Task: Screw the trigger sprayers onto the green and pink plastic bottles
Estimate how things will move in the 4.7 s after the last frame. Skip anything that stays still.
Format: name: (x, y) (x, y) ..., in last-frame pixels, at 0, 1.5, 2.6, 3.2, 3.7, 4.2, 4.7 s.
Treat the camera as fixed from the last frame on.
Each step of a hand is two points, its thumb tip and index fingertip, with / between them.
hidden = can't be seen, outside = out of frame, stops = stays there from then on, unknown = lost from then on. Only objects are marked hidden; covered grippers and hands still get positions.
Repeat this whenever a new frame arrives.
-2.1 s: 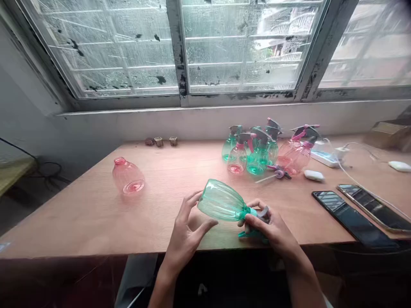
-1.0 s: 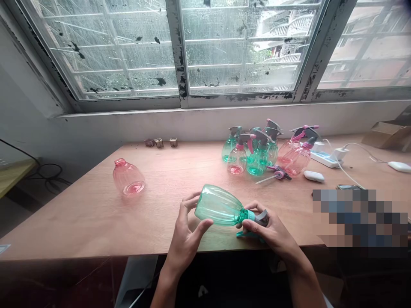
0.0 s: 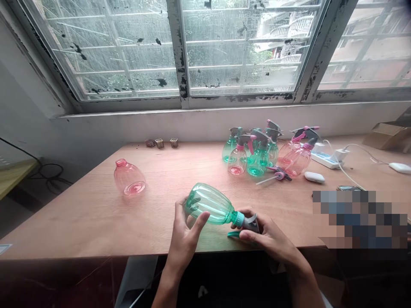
green spray bottle: (213, 205) (210, 204) (237, 180) (224, 172) (217, 161) stops
pink plastic bottle: (130, 179) (130, 179) (130, 179) (130, 179) (130, 179) (135, 180) (186, 194)
left hand: (205, 208)/(196, 198) (206, 219)/(187, 201) (226, 227)/(226, 210) (227, 229)/(229, 216) (223, 224)/(219, 198) (143, 160)/(117, 153) (197, 191)/(180, 179)
right hand: (237, 231)/(233, 220) (244, 212)/(237, 207) (241, 158)/(244, 152) (226, 152)/(227, 145) (216, 144)/(233, 119) (277, 176)/(280, 173) (271, 190)/(271, 186)

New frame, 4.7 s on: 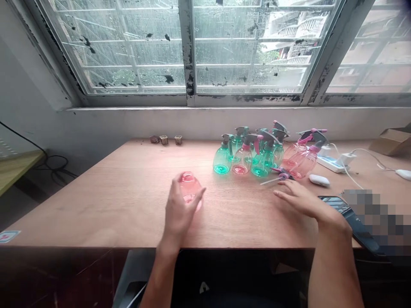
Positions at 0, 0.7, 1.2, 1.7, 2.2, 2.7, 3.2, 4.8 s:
pink plastic bottle: (191, 190) (215, 204) (224, 206) (215, 207) (219, 210) (221, 211) (217, 207) (224, 206)
pink and grey trigger sprayer: (284, 175) (279, 195) (270, 194) (267, 197) (277, 193) (273, 194) (251, 188) (259, 201)
left hand: (202, 187)/(186, 174) (225, 223)/(211, 189) (221, 223)/(203, 190) (215, 212)/(203, 191) (212, 213)/(202, 194) (211, 215)/(202, 194) (215, 216)/(197, 192) unknown
right hand: (275, 191)/(275, 186) (269, 198)/(272, 188) (272, 199)/(271, 191) (277, 199)/(271, 192) (286, 194)/(284, 190) (282, 196)/(278, 192) (263, 199)/(262, 190) (246, 208)/(248, 202)

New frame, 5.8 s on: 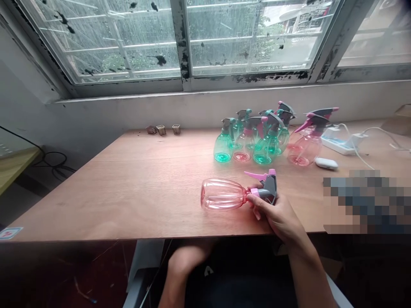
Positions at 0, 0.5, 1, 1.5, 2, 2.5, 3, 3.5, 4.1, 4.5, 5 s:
pink and grey trigger sprayer: (267, 187) (271, 187) (267, 185) (269, 191) (276, 191) (276, 193) (273, 194) (273, 193) (274, 194) stops
left hand: (218, 230)/(215, 217) (198, 192)/(190, 179) (219, 204)/(204, 177) (219, 211)/(201, 177) (220, 210)/(202, 175) (219, 213)/(200, 176) (222, 216)/(202, 177) (221, 214)/(206, 181) (223, 216)/(204, 178) (222, 216)/(201, 176) (220, 213)/(202, 176)

